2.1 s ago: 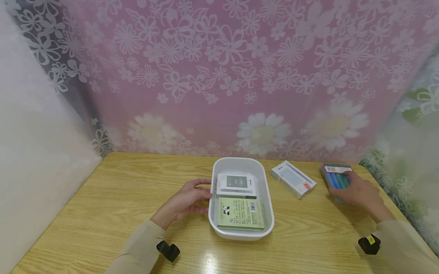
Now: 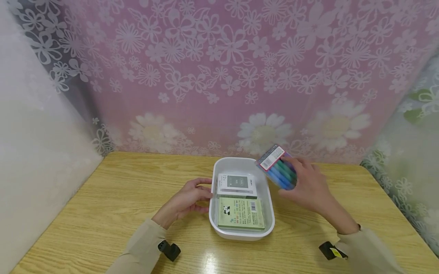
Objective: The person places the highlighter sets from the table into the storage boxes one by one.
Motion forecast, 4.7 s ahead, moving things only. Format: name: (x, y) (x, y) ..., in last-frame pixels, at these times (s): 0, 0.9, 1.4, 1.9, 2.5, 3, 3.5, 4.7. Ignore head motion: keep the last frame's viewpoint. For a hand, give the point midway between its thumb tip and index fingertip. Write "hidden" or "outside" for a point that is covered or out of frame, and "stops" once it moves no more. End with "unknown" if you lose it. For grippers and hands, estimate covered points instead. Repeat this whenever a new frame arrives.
clear pack of colored highlighters: (280, 168) (248, 171) (241, 176) (238, 180) stops
right hand: (285, 173) (255, 176) (248, 181) (245, 182) (244, 185) (249, 179) (274, 169) (295, 183)

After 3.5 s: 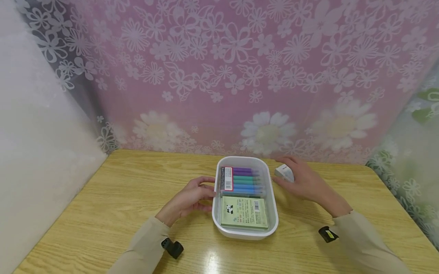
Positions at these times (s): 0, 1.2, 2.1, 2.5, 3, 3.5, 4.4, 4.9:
white box with blue-gray window: (289, 175) (294, 180) (296, 180) (295, 178) (286, 179) (275, 180) (243, 195) (236, 208)
right hand: (278, 169) (299, 183) (300, 185) (300, 183) (294, 184) (282, 186) (255, 202) (248, 213)

